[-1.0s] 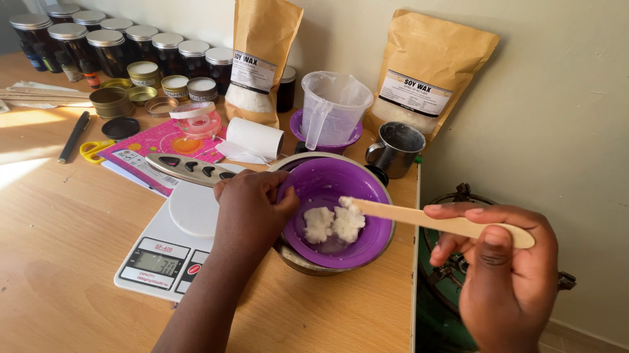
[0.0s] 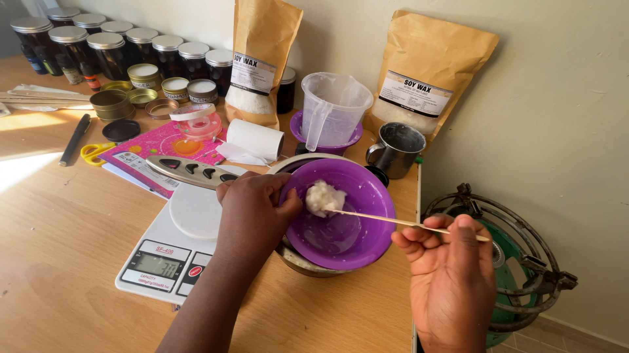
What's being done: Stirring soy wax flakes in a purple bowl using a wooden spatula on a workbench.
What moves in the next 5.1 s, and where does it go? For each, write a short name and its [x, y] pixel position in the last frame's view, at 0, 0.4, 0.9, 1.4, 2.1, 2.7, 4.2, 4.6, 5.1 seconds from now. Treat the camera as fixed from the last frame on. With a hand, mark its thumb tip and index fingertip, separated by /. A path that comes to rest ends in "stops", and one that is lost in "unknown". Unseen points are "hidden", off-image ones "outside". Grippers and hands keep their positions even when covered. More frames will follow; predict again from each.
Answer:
wooden spatula: [408, 224] [420, 229] [420, 226] [411, 228] [426, 230] [398, 219] [435, 220] [375, 210] [398, 195]
white soy wax clump: [323, 199] [327, 212] [330, 217] [327, 213] [331, 213] [328, 215] [337, 225] [324, 209] [335, 211]
left hand: [289, 196]/[273, 209] [289, 197]/[276, 211] [300, 191]/[300, 189] [296, 191]/[297, 190] [297, 191]/[293, 192] [298, 191]/[292, 192] [292, 191]/[291, 191] [292, 192]/[293, 198] [292, 192]/[292, 192]
right hand: [464, 222]/[453, 224] [475, 227]/[462, 225] [472, 221]/[444, 206] [443, 232]/[430, 200] [451, 249]/[427, 226] [421, 230]/[407, 223] [480, 191]/[464, 184] [402, 206]/[396, 209] [420, 185]/[418, 193]

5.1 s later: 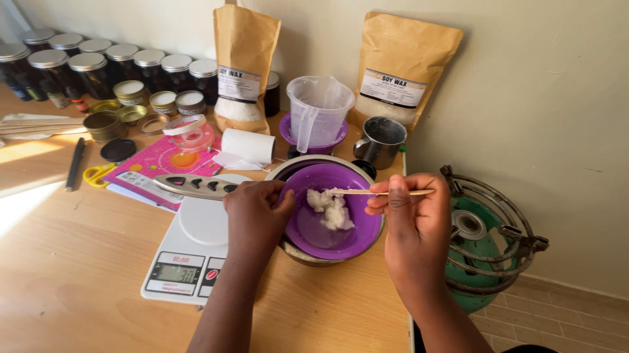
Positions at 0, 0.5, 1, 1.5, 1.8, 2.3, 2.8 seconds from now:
wooden spatula: [381, 192] [363, 220] [378, 223] [383, 206] [393, 197] [373, 211] [388, 172]
white soy wax clump: [330, 208] [332, 221] [335, 219] [322, 197] [319, 193] [320, 208] [331, 222]
left hand: [291, 194]/[290, 194] [289, 194]/[290, 199] [288, 193]/[289, 197] [286, 194]/[279, 213] [286, 194]/[282, 211] [286, 195]/[285, 207] [288, 192]/[288, 197]
right hand: [398, 183]/[398, 188] [381, 204]/[374, 204] [387, 200]/[394, 211] [395, 206]/[396, 206] [418, 197]/[417, 202] [392, 204]/[389, 210] [404, 149]/[400, 159]

